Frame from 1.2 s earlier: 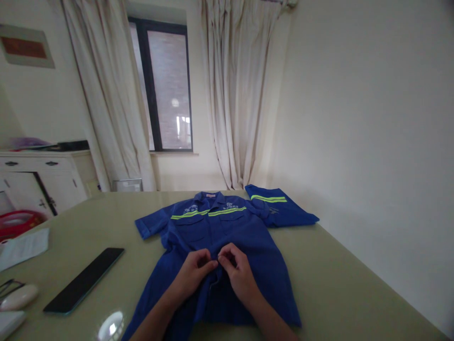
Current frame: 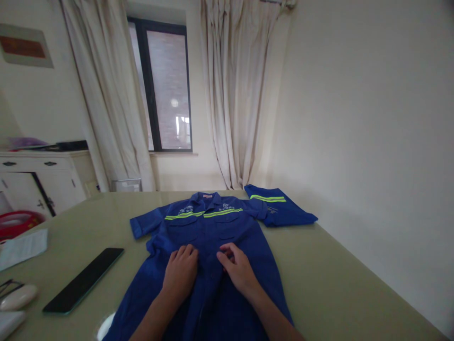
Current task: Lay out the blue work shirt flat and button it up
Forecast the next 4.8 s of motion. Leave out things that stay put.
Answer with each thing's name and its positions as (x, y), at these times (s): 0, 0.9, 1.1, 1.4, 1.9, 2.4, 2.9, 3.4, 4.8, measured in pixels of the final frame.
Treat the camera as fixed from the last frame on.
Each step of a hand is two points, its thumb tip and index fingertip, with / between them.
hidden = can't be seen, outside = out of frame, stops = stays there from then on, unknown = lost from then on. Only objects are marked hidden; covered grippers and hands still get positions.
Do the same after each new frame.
left hand: (193, 259)/(199, 259) (211, 270)/(218, 268) (214, 267)/(219, 270) (209, 262)/(212, 251) (203, 261)/(208, 260) (205, 254)/(209, 256) (209, 251)/(212, 249) (208, 249)/(210, 250) (213, 249)/(213, 250)
right hand: (218, 255)/(218, 251) (219, 271)/(219, 266) (226, 267)/(222, 262) (226, 258)/(224, 259) (218, 251)/(222, 260) (219, 248)/(223, 252) (218, 251)/(216, 251) (218, 255)/(221, 245) (219, 258)/(215, 251)

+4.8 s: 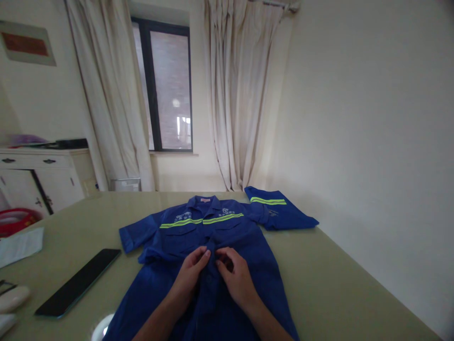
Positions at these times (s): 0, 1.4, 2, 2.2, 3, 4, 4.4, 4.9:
blue work shirt: (211, 252) (211, 251) (214, 253) (213, 254) (213, 257) (214, 257) (213, 260) (215, 263)
left hand: (213, 252)/(212, 253) (205, 252)/(211, 250) (209, 256)/(215, 254) (211, 258)/(216, 259) (213, 259)/(216, 259) (219, 259)/(215, 260) (218, 262)/(213, 262) (214, 262)/(217, 268)
right hand: (218, 261)/(214, 253) (222, 260)/(220, 251) (225, 251)/(227, 239) (225, 251)/(228, 237) (222, 257)/(217, 247) (219, 265)/(212, 255) (215, 260)/(220, 256) (220, 256)/(220, 253)

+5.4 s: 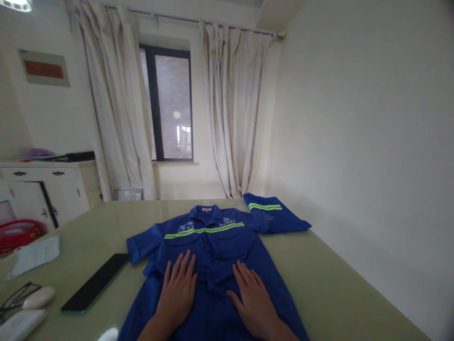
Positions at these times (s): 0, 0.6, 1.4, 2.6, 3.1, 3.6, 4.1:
blue work shirt: (214, 269) (210, 277) (215, 276) (213, 278) (215, 280) (212, 285) (215, 295)
left hand: (194, 275)/(196, 258) (199, 286)/(197, 272) (210, 257)/(209, 258) (212, 258)/(211, 255) (211, 266)/(216, 265) (208, 270)/(213, 253) (210, 268)/(214, 261)
right hand: (229, 291)/(230, 267) (216, 256)/(216, 259) (217, 259)/(219, 253) (217, 261)/(215, 264) (216, 262)/(216, 266) (214, 261)/(215, 264) (220, 249)/(221, 257)

